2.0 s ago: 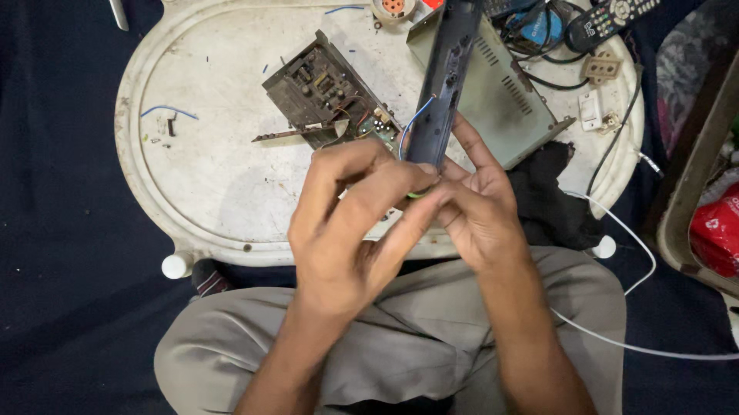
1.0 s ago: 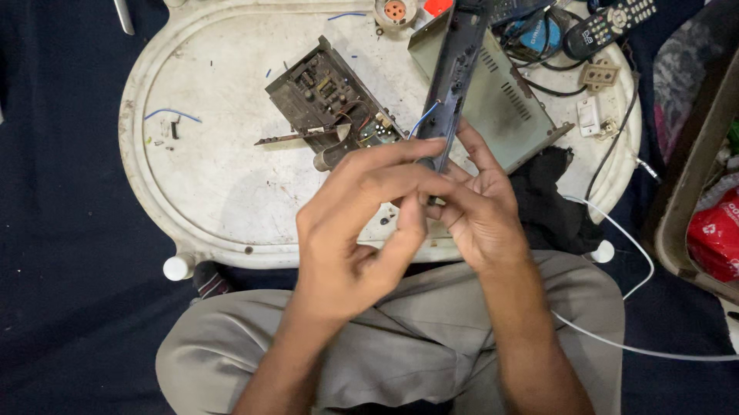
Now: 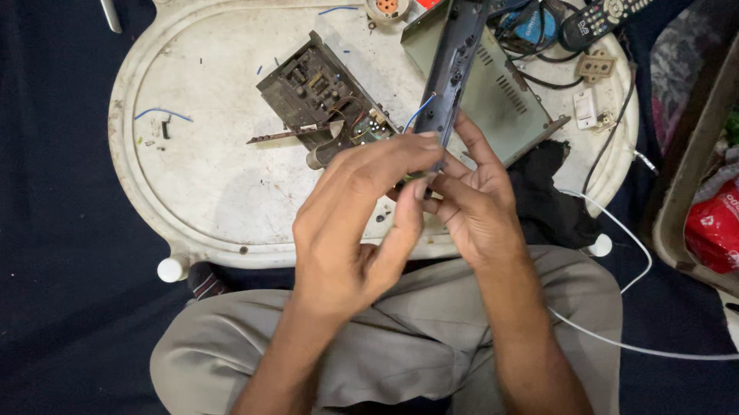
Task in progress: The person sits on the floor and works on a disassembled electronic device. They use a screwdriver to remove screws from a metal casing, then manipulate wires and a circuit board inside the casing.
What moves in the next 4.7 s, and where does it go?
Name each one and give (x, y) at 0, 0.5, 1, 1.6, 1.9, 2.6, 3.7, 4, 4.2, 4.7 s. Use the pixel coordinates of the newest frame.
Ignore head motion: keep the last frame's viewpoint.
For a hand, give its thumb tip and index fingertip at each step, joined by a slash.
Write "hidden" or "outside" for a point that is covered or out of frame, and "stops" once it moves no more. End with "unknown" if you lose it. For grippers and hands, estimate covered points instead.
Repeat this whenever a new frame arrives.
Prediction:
long black plastic panel with blue wires: (453, 76) (463, 78) (458, 79) (460, 80) (458, 83) (468, 91) (477, 91) (473, 92) (476, 93) (485, 92)
green-handled screwdriver: (416, 176) (415, 184) (424, 184) (437, 185) (440, 181) (337, 162) (375, 188) (346, 214) stops
left hand: (419, 190)/(420, 160) (432, 191)/(421, 159) (430, 187)/(430, 141) (435, 186)/(425, 150) (434, 184)/(430, 144) (310, 145)/(288, 135) (374, 194)/(376, 185) (398, 212)/(396, 206) (401, 207)/(400, 199) (406, 187)/(397, 171)
right hand: (435, 176)/(451, 114) (439, 174)/(460, 107) (433, 182)/(452, 116) (433, 183)/(452, 117) (433, 183)/(449, 116) (460, 174)/(466, 100) (452, 170)/(478, 104) (448, 170)/(473, 104) (447, 173)/(475, 102) (459, 168)/(489, 100)

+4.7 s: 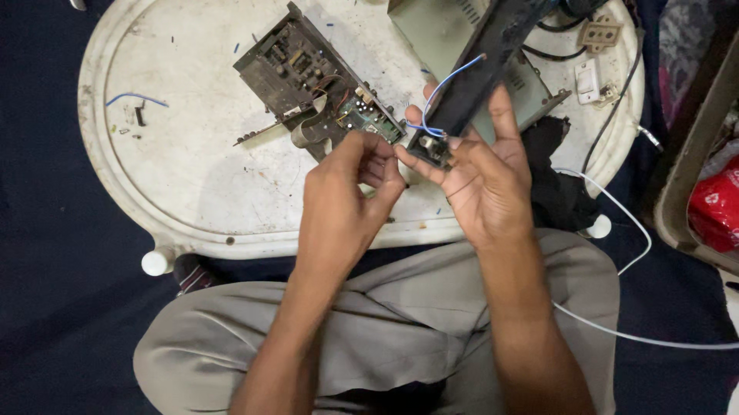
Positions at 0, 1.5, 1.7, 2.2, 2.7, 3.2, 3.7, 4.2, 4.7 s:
long black plastic panel with blue wires: (483, 60) (506, 69) (506, 70) (506, 67) (500, 67) (496, 67) (500, 69) (519, 79) (508, 76)
left hand: (397, 169)/(386, 152) (428, 176)/(415, 153) (432, 179)/(426, 155) (426, 176)/(420, 154) (425, 170)/(415, 137) (426, 177)/(433, 133) (420, 171)/(429, 137) (421, 172)/(428, 144) (422, 169)/(421, 139)
right hand: (454, 147)/(487, 70) (452, 137)/(491, 86) (451, 136)/(484, 86) (457, 134)/(470, 84) (458, 137)/(467, 84) (473, 140)/(472, 74) (461, 138)/(480, 77) (455, 151)/(503, 75) (463, 147)/(486, 68)

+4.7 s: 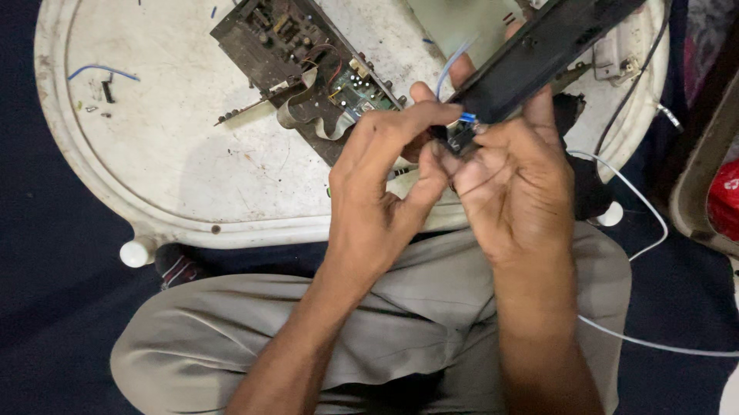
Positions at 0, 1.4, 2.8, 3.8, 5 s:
long black plastic panel with blue wires: (545, 44) (542, 38) (590, 50) (601, 51) (549, 33)
left hand: (439, 154)/(442, 120) (448, 148)/(434, 132) (454, 154)/(441, 129) (448, 153)/(445, 128) (438, 158)/(448, 125)
right hand: (485, 129)/(516, 33) (519, 95)/(499, 51) (495, 122)/(502, 49) (497, 109)/(493, 63) (469, 114)/(463, 61)

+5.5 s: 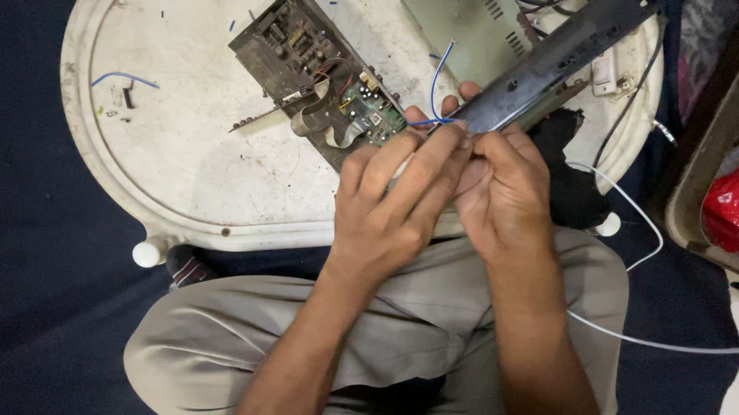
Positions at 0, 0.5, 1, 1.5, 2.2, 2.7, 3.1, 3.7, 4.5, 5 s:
long black plastic panel with blue wires: (557, 58) (555, 58) (553, 63) (564, 64) (524, 54) (531, 59) (530, 56) (546, 57) (503, 54) (494, 55)
green-handled screwdriver: hidden hidden hidden hidden hidden (405, 180) (407, 176) (369, 179) (452, 164) (458, 159)
left hand: (443, 171)/(459, 141) (441, 172)/(455, 145) (446, 165)/(458, 140) (450, 179)/(460, 151) (448, 176)/(466, 151) (408, 189)/(396, 164) (388, 175)/(388, 174) (387, 188)/(389, 159) (464, 177)/(441, 141) (468, 175)/(448, 139)
right hand: (474, 127)/(464, 92) (482, 120)/(466, 91) (473, 128)/(466, 90) (476, 128)/(477, 89) (481, 133)/(475, 86) (489, 118)/(487, 78) (480, 125)/(483, 77) (495, 111)/(501, 69) (460, 127)/(457, 92) (455, 126)/(449, 91)

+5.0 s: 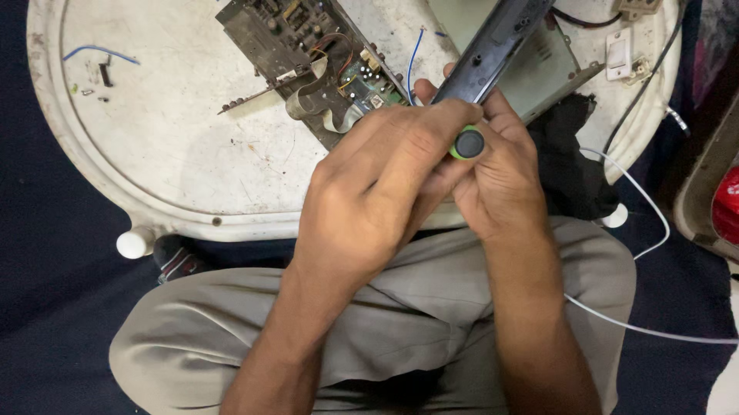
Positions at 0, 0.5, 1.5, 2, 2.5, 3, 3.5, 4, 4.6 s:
long black plastic panel with blue wires: (503, 32) (504, 35) (502, 28) (497, 29) (501, 22) (491, 19) (500, 21) (500, 16) (504, 24)
green-handled screwdriver: (466, 143) (468, 142) (470, 141) (467, 144) (465, 146) (463, 149) (458, 143) (453, 136) hidden
left hand: (476, 161)/(457, 120) (479, 157)/(456, 115) (474, 159)/(477, 98) (471, 152)/(479, 121) (465, 153)/(472, 115) (478, 165)/(473, 114) (468, 151)/(483, 123) (472, 156)/(474, 113) (484, 165)/(490, 120)
right hand: (459, 109)/(453, 72) (457, 114)/(453, 71) (456, 123)/(446, 77) (455, 124)/(443, 95) (453, 143)/(433, 112) (477, 165)/(431, 94) (476, 136)/(435, 92) (475, 135)/(436, 87) (466, 122)/(442, 98)

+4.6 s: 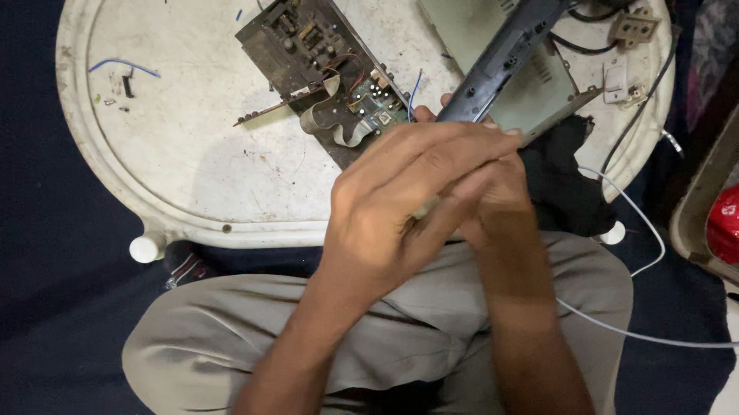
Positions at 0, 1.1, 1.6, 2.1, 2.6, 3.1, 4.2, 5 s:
long black plastic panel with blue wires: (508, 48) (476, 67) (430, 79) (465, 67) (440, 75) (387, 88) (477, 65) (442, 55)
left hand: (490, 180)/(497, 140) (476, 185)/(480, 151) (476, 201)/(483, 175) (480, 178)/(493, 145) (491, 207)/(521, 167) (491, 223)/(516, 189) (488, 192)/(518, 161) (477, 188)/(474, 155)
right hand: (471, 138)/(448, 115) (445, 161)/(419, 141) (439, 190)/(451, 151) (458, 147)/(424, 140) (467, 157)/(424, 151) (477, 187)/(465, 159) (460, 144)/(420, 136) (463, 144)/(428, 142)

